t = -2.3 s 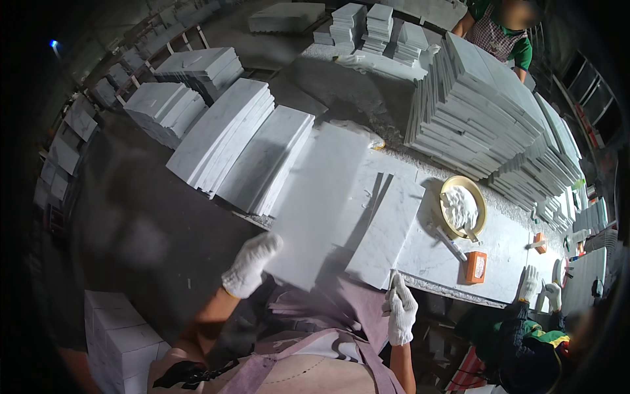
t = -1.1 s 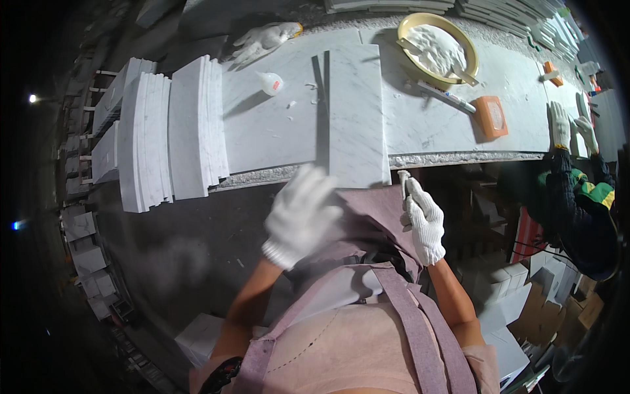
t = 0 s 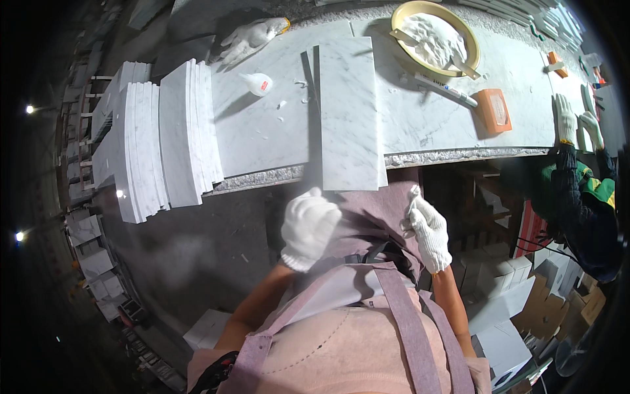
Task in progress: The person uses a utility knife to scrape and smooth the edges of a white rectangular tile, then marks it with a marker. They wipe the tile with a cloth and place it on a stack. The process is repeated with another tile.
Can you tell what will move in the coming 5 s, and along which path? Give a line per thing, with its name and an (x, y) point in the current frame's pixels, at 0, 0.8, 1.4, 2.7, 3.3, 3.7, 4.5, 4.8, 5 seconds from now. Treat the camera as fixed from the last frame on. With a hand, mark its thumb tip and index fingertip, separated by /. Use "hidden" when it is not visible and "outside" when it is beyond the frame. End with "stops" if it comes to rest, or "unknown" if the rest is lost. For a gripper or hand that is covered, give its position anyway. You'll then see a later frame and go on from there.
white marble tile: (348, 112) (349, 112) (351, 123) (352, 118) (354, 120) (354, 142) (349, 135) stops
small folded whitish scrap of cloth: (413, 195) (386, 190) (366, 202) (404, 105) stops
left hand: (340, 210)/(333, 203) (322, 187)/(316, 173) (330, 187)/(322, 182) (339, 62)/(332, 46) (359, 56)/(339, 42) (375, 80)/(360, 58) (351, 138)/(340, 101) (376, 99)/(373, 70) (399, 46)/(391, 19)
right hand: (412, 208)/(407, 196) (389, 202)/(382, 193) (374, 208)/(371, 191) (391, 185)/(399, 160) (380, 196)/(375, 179) (379, 221)/(370, 206) (357, 181)/(356, 155) (473, 90)/(485, 87) (462, 70)/(473, 65)

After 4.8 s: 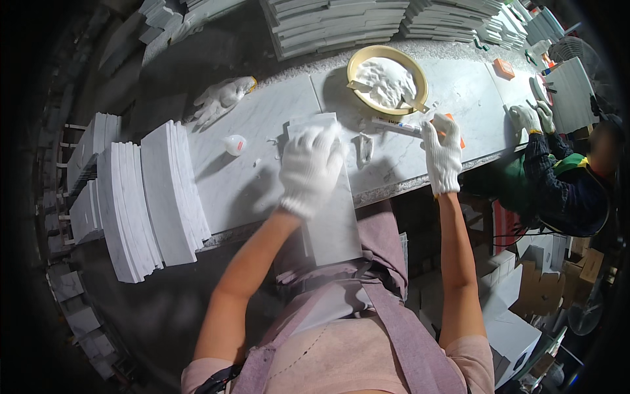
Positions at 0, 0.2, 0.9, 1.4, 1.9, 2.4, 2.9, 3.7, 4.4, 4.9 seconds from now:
thin metal utility blade: (359, 87) (361, 86) (346, 187) (307, 186) (322, 187) (316, 198) (316, 198) (316, 197) stops
thin metal utility blade: (417, 106) (411, 101) (350, 162) (347, 187) (336, 189) (324, 196) (324, 198) (323, 200) (316, 211) (315, 206)
left hand: (340, 149)/(335, 124) (355, 95)/(346, 70) (345, 196)/(343, 192) (315, 197)/(315, 192) (325, 213)/(321, 197) (309, 216)/(307, 213) (310, 216)/(307, 214) (308, 216)/(306, 212) (308, 213)/(306, 212) (307, 208)/(306, 211)
right hand: (424, 123)/(435, 116) (413, 105)/(422, 98) (368, 183)/(352, 177) (343, 204)/(339, 200) (347, 207)/(344, 183) (335, 212)/(328, 190) (333, 220)/(330, 198) (334, 217)/(327, 195) (320, 220)/(312, 196) (325, 220)/(320, 199)

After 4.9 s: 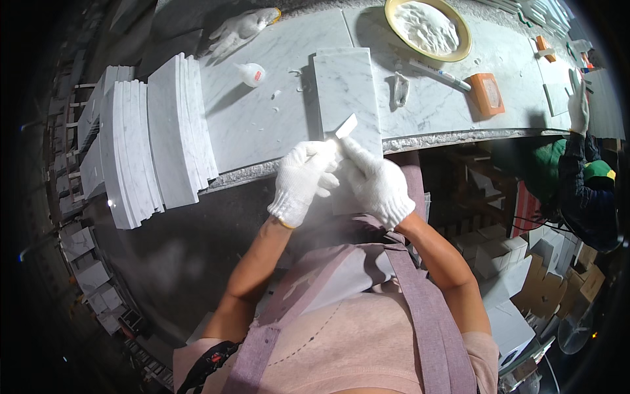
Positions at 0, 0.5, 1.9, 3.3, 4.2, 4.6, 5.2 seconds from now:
thin metal utility blade: (343, 131) (342, 134) (344, 139) hidden (355, 124) (341, 122) (348, 127)
thin metal utility blade: (340, 146) (371, 120) (365, 138) (390, 123) (385, 136) (424, 123) (373, 118)
left hand: (330, 147)/(328, 152) (323, 154)/(322, 139) (327, 165)/(329, 152) (367, 172)/(357, 147) (349, 158)/(346, 148) (342, 146)/(336, 143) (342, 148)/(335, 142)
right hand: (349, 163)/(346, 138) (375, 142)/(372, 112) (372, 158)/(368, 137) (380, 143)/(368, 141) (364, 143)/(360, 134) (404, 152)/(408, 122) (378, 134)/(381, 111)

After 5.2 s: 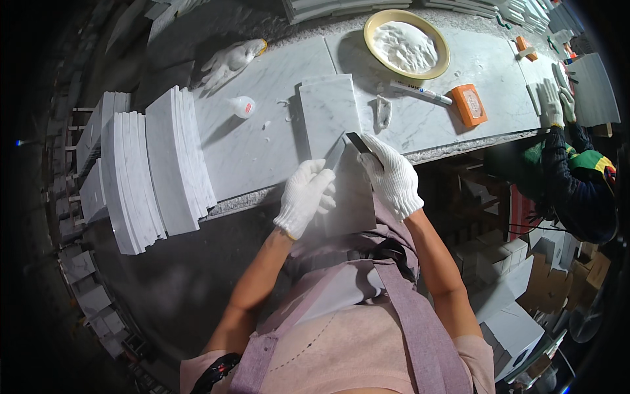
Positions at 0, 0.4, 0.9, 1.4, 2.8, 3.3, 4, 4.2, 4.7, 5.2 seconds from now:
thin metal utility blade: (336, 152) (334, 154) (335, 154) (338, 147) (345, 167) (351, 164) (346, 175) (348, 174) (344, 175) (343, 177)
thin metal utility blade: (357, 143) (346, 143) (351, 143) (335, 165) (430, 68) (440, 72) stops
right hand: (363, 157)/(365, 135) (357, 160)/(352, 140) (358, 161)/(357, 141) (356, 178)/(343, 152) (438, 67)/(435, 64) (566, 104)/(522, 44) (590, 164)/(569, 110) (591, 164)/(570, 109) (607, 216)/(607, 141) (594, 200)/(587, 141)

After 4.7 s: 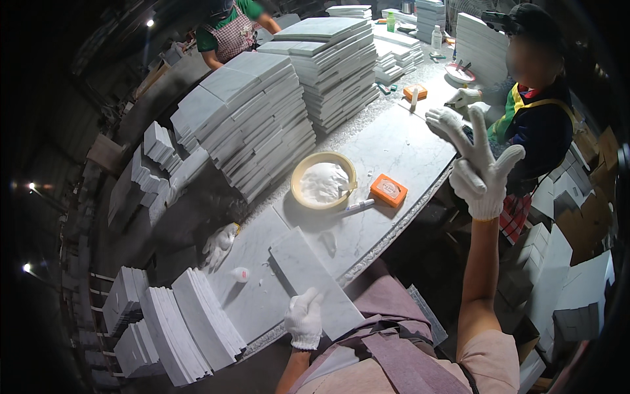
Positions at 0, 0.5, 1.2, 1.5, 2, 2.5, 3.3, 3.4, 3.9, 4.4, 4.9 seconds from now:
thin metal utility blade: (323, 295) (323, 296) (333, 273) (349, 274) (383, 254) (388, 253) (375, 265) (372, 257) (330, 202) (320, 194) (318, 194)
left hand: (319, 298)/(313, 292) (319, 299)/(312, 292) (329, 293)/(329, 286) (345, 298)/(346, 290) (337, 289)/(327, 271) (344, 286)/(335, 264) (313, 274)/(299, 258) (310, 270)/(298, 255) (299, 280)/(291, 270) stops
right hand: (525, 150)/(471, 110) (515, 152)/(473, 124) (352, 294)/(343, 283) (345, 290)/(341, 287) (379, 265)/(370, 268) (382, 264)/(378, 266) (372, 281)/(368, 283) (373, 270)/(370, 268) (342, 211)/(341, 199) (327, 194)/(328, 191) (327, 194)/(326, 189)

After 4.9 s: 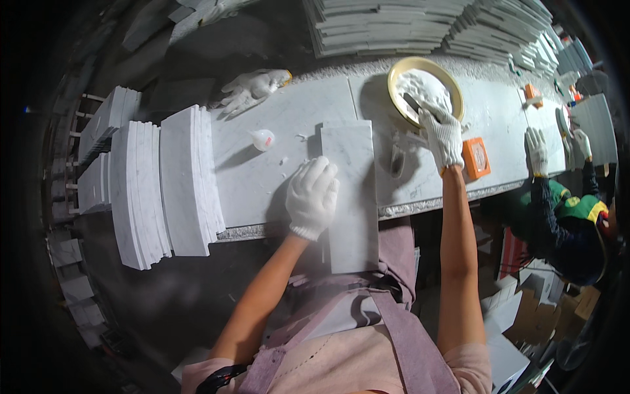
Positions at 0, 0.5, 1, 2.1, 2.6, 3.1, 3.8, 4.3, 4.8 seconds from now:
thin metal utility blade: (411, 102) (365, 141) (354, 139) (421, 173) (358, 146) (346, 136) (347, 141) (345, 137) (344, 134)
right hand: (423, 112)/(422, 104) (381, 150)/(381, 140) (371, 151)/(370, 138) (419, 186)/(412, 176) (369, 158)/(367, 140) (360, 150)/(355, 134) (362, 155)/(353, 137) (360, 151)/(351, 136) (360, 149)/(350, 135)

